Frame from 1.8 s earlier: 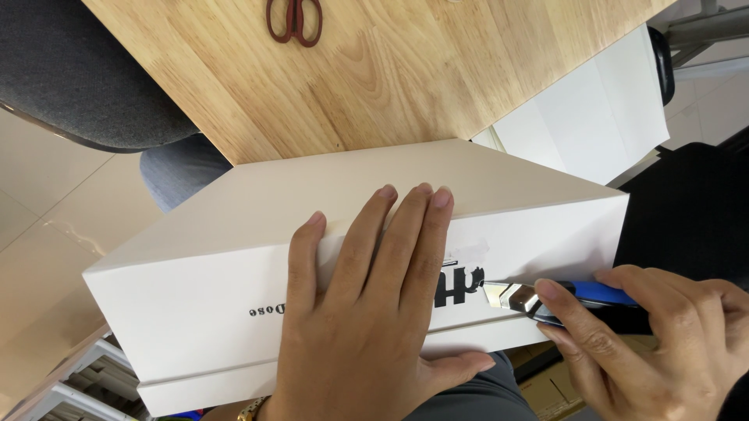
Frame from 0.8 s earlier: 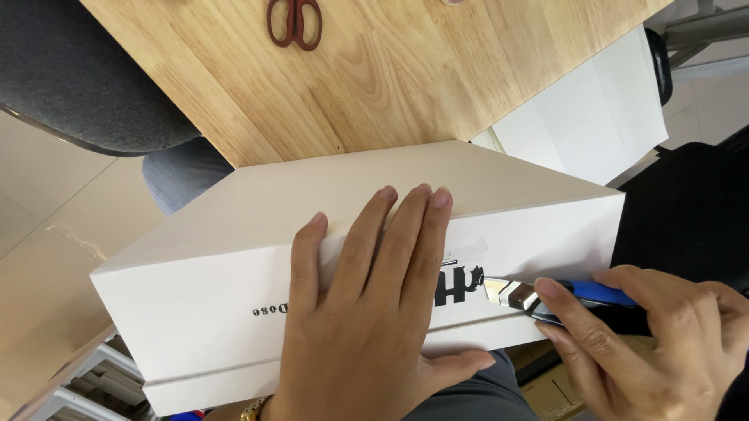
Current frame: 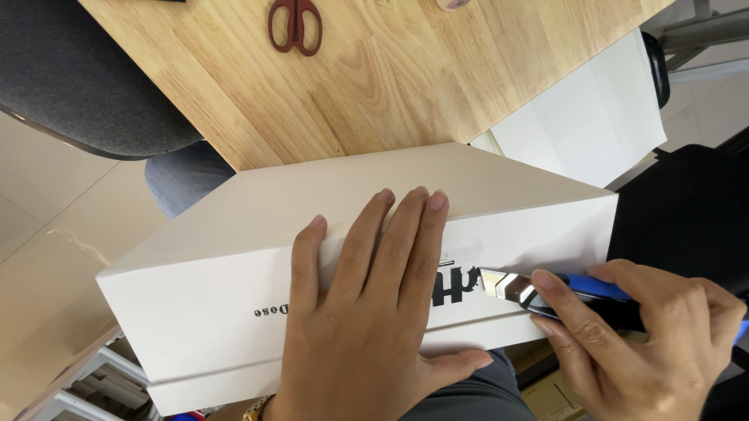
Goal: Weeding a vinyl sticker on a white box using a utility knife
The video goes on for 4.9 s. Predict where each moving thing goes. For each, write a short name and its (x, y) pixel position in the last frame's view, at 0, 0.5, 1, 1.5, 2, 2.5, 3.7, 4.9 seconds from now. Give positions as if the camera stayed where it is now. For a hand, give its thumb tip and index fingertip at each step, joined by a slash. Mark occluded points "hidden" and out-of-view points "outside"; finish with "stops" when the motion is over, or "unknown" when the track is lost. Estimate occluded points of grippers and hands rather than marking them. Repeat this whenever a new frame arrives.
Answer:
blue and black utility knife: (614, 301) (621, 305) (615, 306) (616, 304) (614, 306) (624, 299) (619, 305) (637, 312)

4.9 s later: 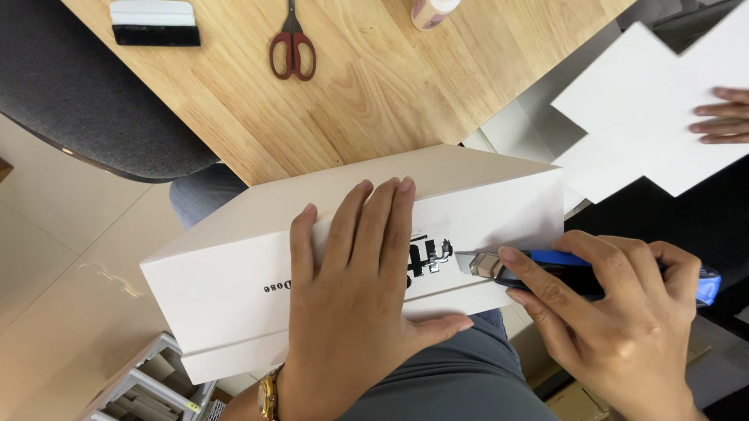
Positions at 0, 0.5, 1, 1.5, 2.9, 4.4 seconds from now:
blue and black utility knife: (585, 272) (579, 273) (580, 274) (624, 267) (624, 260) (624, 258)
white box with black vinyl lettering: (360, 254) (360, 254) (362, 251) (378, 249) (370, 246) (381, 242)
left hand: (468, 320)/(401, 187) (465, 316)/(402, 186) (483, 309)/(404, 187) (495, 327)/(478, 244) (426, 260)/(424, 258) (439, 227)/(439, 233)
right hand: (516, 278)/(509, 249) (509, 280)/(505, 245) (514, 287)/(499, 257) (554, 275)/(562, 240) (568, 266)/(573, 233) (569, 263)/(576, 233)

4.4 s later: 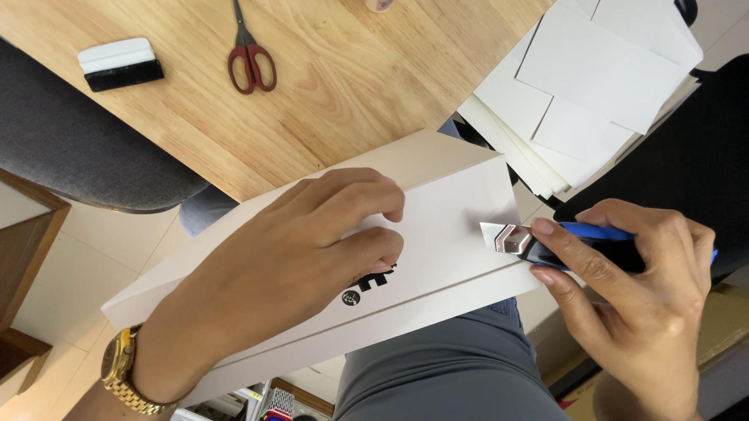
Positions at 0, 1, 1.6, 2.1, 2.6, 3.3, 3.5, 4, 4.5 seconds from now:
blue and black utility knife: (600, 246) (591, 271) (592, 279) (570, 281) (542, 269) (517, 264) stops
white box with black vinyl lettering: (322, 261) (320, 285) (320, 285) (320, 285) (310, 285) (310, 278) stops
left hand: (372, 241)/(366, 251) (123, 276)/(80, 298) outside/(39, 376) outside (430, 363)/(318, 222) (442, 328)/(330, 207) stops
right hand: (540, 256)/(545, 221) (550, 276)/(546, 233) (544, 279)/(544, 240) (512, 280)/(504, 247) (475, 277)/(460, 244) (468, 287)/(451, 239) (467, 287)/(448, 240) (467, 282)/(452, 238) (464, 278)/(452, 236)

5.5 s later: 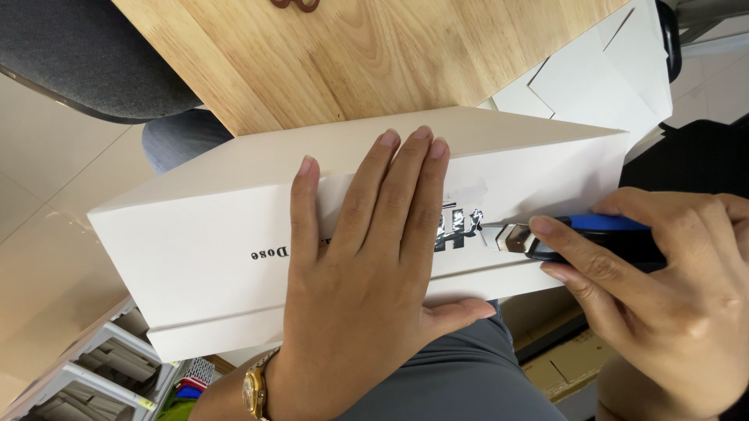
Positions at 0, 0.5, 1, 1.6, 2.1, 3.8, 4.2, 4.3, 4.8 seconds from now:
blue and black utility knife: (620, 237) (621, 241) (617, 240) (635, 271) (660, 304) (643, 254) (640, 253) (636, 249) (630, 246)
left hand: (495, 303)/(435, 147) (494, 303)/(433, 147) (489, 304)/(434, 146) (510, 311)/(472, 258) (498, 306)/(498, 315) outside (142, 252)/(139, 248) (346, 274)/(290, 199) (478, 313)/(428, 156)
right hand: (549, 259)/(540, 210) (544, 256)/(541, 209) (540, 259)/(538, 211) (564, 302)/(564, 258) (548, 314)/(562, 304) (547, 253)/(558, 222) (547, 258)/(553, 221) (544, 258)/(549, 218) (538, 257)/(547, 215)

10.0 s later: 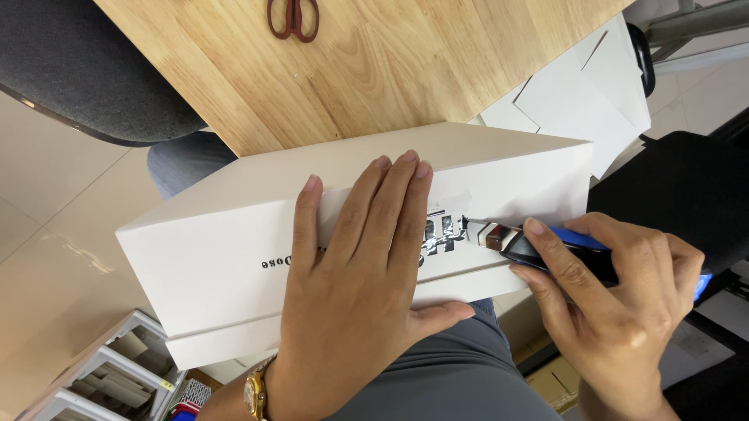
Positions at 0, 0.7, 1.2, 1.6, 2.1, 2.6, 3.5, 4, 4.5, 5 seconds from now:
blue and black utility knife: (588, 256) (597, 257) (598, 257) (594, 252) (592, 247) (591, 246) (594, 243) (606, 242) (617, 237) (617, 234)
right hand: (513, 257)/(535, 216) (519, 257)/(534, 223) (520, 261)/(529, 227) (519, 261)/(526, 221) (518, 257)/(524, 218) (514, 255)/(525, 214) (520, 250)/(533, 210) (525, 255)/(527, 219) (534, 252)/(540, 215) (533, 250)/(540, 211)

